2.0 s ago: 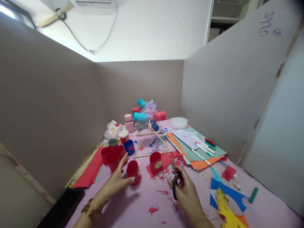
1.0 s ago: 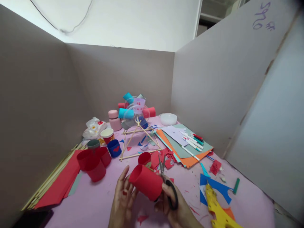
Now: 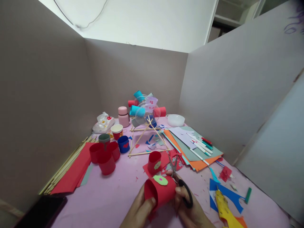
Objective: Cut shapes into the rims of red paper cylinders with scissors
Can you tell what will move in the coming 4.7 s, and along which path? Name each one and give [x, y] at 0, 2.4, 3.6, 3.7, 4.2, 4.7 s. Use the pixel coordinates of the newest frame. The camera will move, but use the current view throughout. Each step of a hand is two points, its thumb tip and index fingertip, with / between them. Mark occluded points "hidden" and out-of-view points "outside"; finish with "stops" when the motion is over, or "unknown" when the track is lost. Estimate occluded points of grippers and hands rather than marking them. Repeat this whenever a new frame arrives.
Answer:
black-handled scissors: [178, 180] [172, 191] [175, 188] [178, 181] [174, 189] [179, 182]
red paper cylinder with green flower: [160, 191] [151, 193] [152, 194] [152, 194] [160, 198] [156, 188]
left hand: [156, 193]/[159, 179] [154, 198]/[147, 168] unknown
right hand: [175, 189]/[169, 174] [169, 202]/[166, 198] [169, 195]/[167, 188] [171, 190]/[168, 177] [169, 221]/[164, 179] [174, 191]/[168, 174]

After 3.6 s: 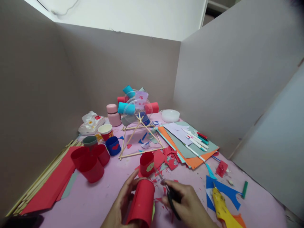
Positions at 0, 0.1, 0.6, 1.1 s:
black-handled scissors: [169, 193] [173, 185] [167, 199] [173, 188]
red paper cylinder with green flower: [142, 204] [142, 204] [151, 210] [147, 197]
right hand: [162, 202]/[160, 194] [164, 196]/[161, 181] outside/[156, 186] [166, 201]/[161, 178]

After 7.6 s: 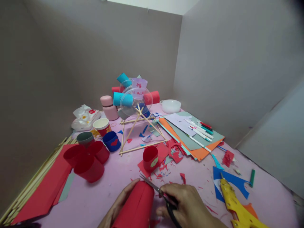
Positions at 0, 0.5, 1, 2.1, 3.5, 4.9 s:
black-handled scissors: [163, 195] [163, 195] [168, 197] [161, 195] [159, 201] [159, 192]
red paper cylinder with green flower: hidden hidden [136, 202] [141, 213] [138, 200] [138, 210]
right hand: [155, 212]/[163, 208] [155, 208]/[158, 200] outside/[155, 185] [145, 227]/[151, 187] outside/[150, 189] [156, 197]/[150, 191]

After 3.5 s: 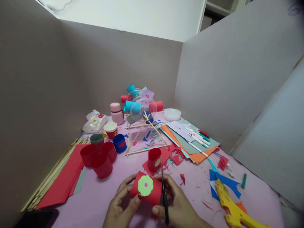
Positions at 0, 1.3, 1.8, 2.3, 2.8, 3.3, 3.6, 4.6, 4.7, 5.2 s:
black-handled scissors: [163, 190] [163, 185] [168, 190] [160, 195] [159, 198] [158, 200] [158, 199] [159, 194] [160, 191] [171, 173]
red paper cylinder with green flower: [147, 188] [146, 198] [128, 182] [128, 181] [102, 173] [61, 185] [62, 190] [83, 173] stops
right hand: [152, 215]/[155, 182] [161, 186]/[155, 186] [164, 202]/[159, 190] [155, 214]/[153, 198] [151, 217]/[150, 201] [154, 218]/[151, 200] [154, 214]/[151, 200] [158, 204]/[154, 189] [160, 201]/[155, 186] [172, 181]/[171, 168]

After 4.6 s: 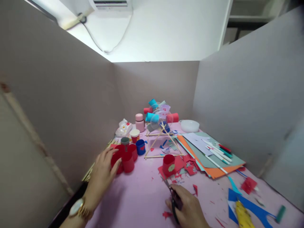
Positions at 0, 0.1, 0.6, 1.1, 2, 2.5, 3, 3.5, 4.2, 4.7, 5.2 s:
black-handled scissors: [172, 193] [173, 190] [184, 177] [196, 172] [191, 178] [193, 177] [188, 190] [189, 191] [187, 192] [187, 193] [188, 180]
red paper cylinder with green flower and paper base: [169, 165] [169, 165] [169, 165] [167, 162] [175, 194] [159, 180] [163, 188] [164, 189] [166, 193] [167, 195] [168, 182]
left hand: [124, 160]/[123, 152] [131, 163]/[129, 155] [160, 174]/[162, 180] [166, 160]/[168, 161] [164, 176]/[170, 173] [156, 178]/[155, 159] [158, 190]/[158, 163] [159, 189]/[159, 164] [161, 196]/[163, 167] [161, 201]/[162, 169] [163, 186]/[160, 164]
right hand: [171, 201]/[168, 188] [172, 199]/[168, 185] [184, 184]/[184, 172] [189, 169]/[189, 169] [181, 180]/[181, 174] [186, 181]/[186, 175] [182, 202]/[187, 199] [182, 202]/[190, 202] [181, 205]/[184, 202] [180, 207]/[186, 205] [181, 192]/[179, 173]

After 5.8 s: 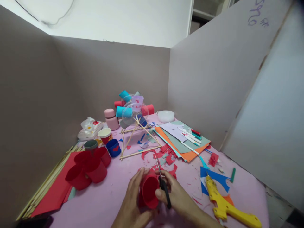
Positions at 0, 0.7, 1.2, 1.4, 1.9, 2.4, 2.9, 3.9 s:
black-handled scissors: [161, 180] [161, 181] [160, 182] [160, 184] [161, 188] [160, 187] [158, 186] [162, 184]
red paper cylinder with green flower and paper base: [151, 189] [149, 192] [150, 196] [150, 199] [150, 205] [150, 201] [148, 202] [148, 189]
left hand: [151, 205]/[144, 171] [152, 201]/[146, 171] [155, 207]/[156, 183] [154, 210]/[151, 177] [157, 213]/[158, 190] [153, 213]/[153, 181] [157, 211]/[156, 187] [143, 199]/[139, 167]
right hand: [156, 194]/[154, 174] [156, 194]/[154, 174] [156, 198]/[152, 175] [156, 199]/[151, 177] [155, 201]/[151, 181] [154, 202]/[151, 180] [155, 209]/[150, 182] [153, 202]/[154, 171]

